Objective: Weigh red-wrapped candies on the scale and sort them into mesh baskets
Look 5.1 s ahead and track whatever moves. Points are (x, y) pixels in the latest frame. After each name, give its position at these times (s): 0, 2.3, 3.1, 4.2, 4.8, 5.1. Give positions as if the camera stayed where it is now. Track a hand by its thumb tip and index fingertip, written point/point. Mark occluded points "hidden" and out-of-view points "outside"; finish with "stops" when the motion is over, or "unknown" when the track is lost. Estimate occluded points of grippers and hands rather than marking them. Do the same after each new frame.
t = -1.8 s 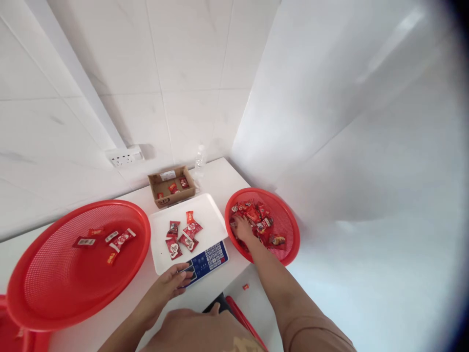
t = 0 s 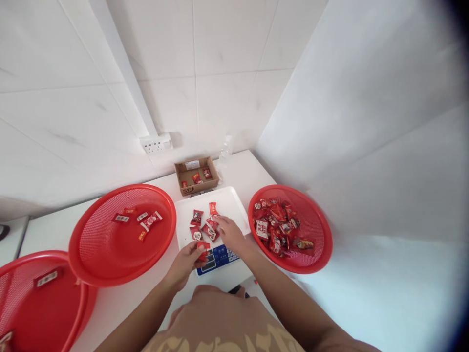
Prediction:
bunch of red wrapped candies: (204, 225) (213, 219) (213, 219) (213, 219) (213, 222) (213, 224)
left hand: (206, 244)/(207, 245) (204, 227)/(202, 213) (93, 259)/(73, 250) (199, 245)/(203, 229) (208, 232)/(210, 219) (208, 231)/(210, 217)

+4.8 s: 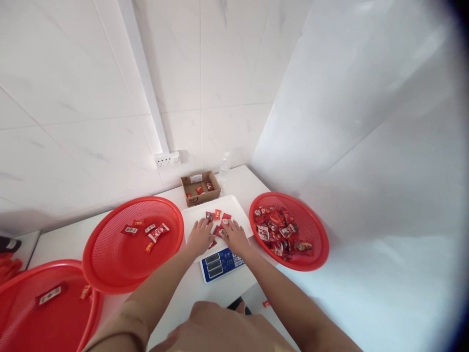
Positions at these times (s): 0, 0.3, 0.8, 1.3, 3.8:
bunch of red wrapped candies: (218, 226) (218, 229) (214, 230) (211, 234) (215, 232)
left hand: (214, 236)/(215, 224) (215, 234)/(215, 222) (206, 243)/(211, 230) (206, 244)/(210, 225) unknown
right hand: (223, 234)/(222, 225) (228, 237)/(223, 227) (221, 228)/(217, 223) (218, 231)/(212, 222) (267, 242)/(264, 240)

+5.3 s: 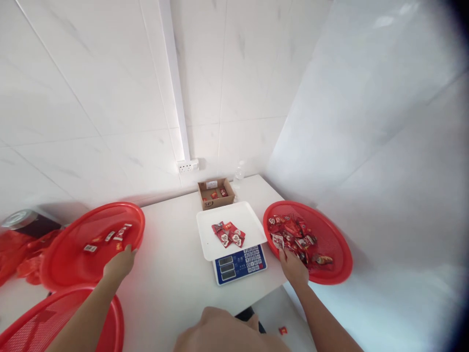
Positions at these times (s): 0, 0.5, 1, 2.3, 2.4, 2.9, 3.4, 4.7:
red mesh basket: (94, 244) (83, 249) stops
red mesh basket: (62, 330) (62, 330) (144, 304) (159, 264) (157, 266) (156, 267) (157, 265) (147, 261)
bunch of red wrapped candies: (229, 235) (229, 235) (229, 235) (229, 235) (229, 234) (236, 234) (235, 229) (170, 278)
left hand: (136, 249)/(133, 253) (105, 308)/(128, 278) (135, 243)/(133, 236) (190, 243)/(191, 237) (191, 248)/(191, 241) (203, 278)/(200, 257) (199, 280)/(201, 259) unknown
right hand: (281, 250)/(279, 253) (281, 250)/(279, 252) (281, 250)/(279, 253) (242, 241)/(239, 235) (228, 243)/(226, 235) (211, 236)/(212, 223) (235, 233)/(233, 229) (275, 237)/(275, 227)

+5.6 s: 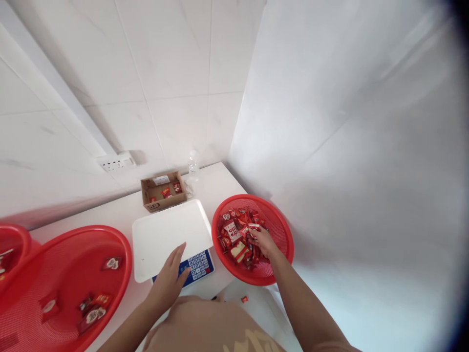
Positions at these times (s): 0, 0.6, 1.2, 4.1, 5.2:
large white and red candy packet: (232, 232) (230, 233) (223, 221) (165, 240) (165, 240)
red KitKat packet: hidden hidden (231, 225) (185, 233) (185, 233)
left hand: (185, 265)/(184, 245) (194, 270)/(195, 248) (225, 229)/(226, 224) (171, 277)/(170, 267) (175, 271)/(176, 267)
right hand: (249, 229)/(249, 226) (232, 238)/(233, 226) (220, 228)/(222, 217) unknown

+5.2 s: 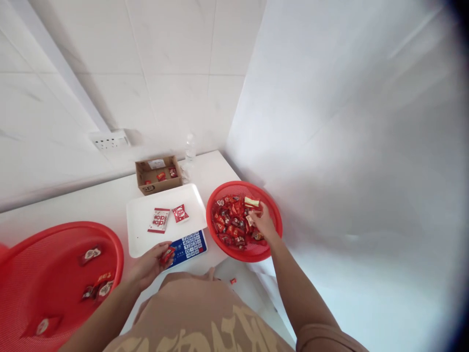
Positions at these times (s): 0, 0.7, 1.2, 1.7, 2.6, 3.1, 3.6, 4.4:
small red wrapped candies: (167, 256) (169, 254) (165, 255) (165, 255) (168, 240) (159, 223) (158, 238) (169, 202)
few red wrapped candies: hidden hidden hidden (233, 220) (191, 212) (190, 206) (176, 225) (176, 225)
left hand: (169, 247)/(170, 244) (170, 246)/(172, 243) (167, 246)/(169, 242) (166, 245)/(167, 242) (168, 239)/(164, 233) (160, 227)/(156, 219) (159, 238)/(155, 232) (157, 237)/(157, 231)

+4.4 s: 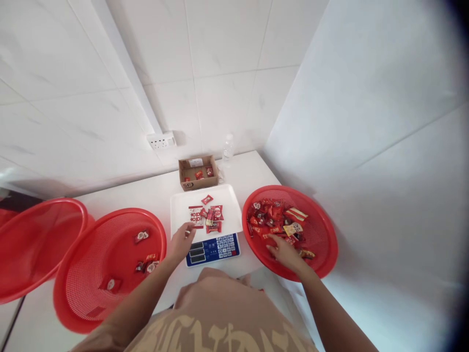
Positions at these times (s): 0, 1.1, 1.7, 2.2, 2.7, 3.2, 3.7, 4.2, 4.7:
handful of red candies: hidden hidden hidden hidden hidden (288, 243) (219, 258) (198, 247) (211, 254)
left hand: (196, 231)/(195, 226) (172, 257)/(177, 247) (170, 252)/(174, 243) (179, 245)/(181, 238) (172, 248)/(175, 238) (159, 262)/(172, 247) (194, 258)/(201, 237) (183, 240)/(190, 238) (158, 236)/(154, 221)

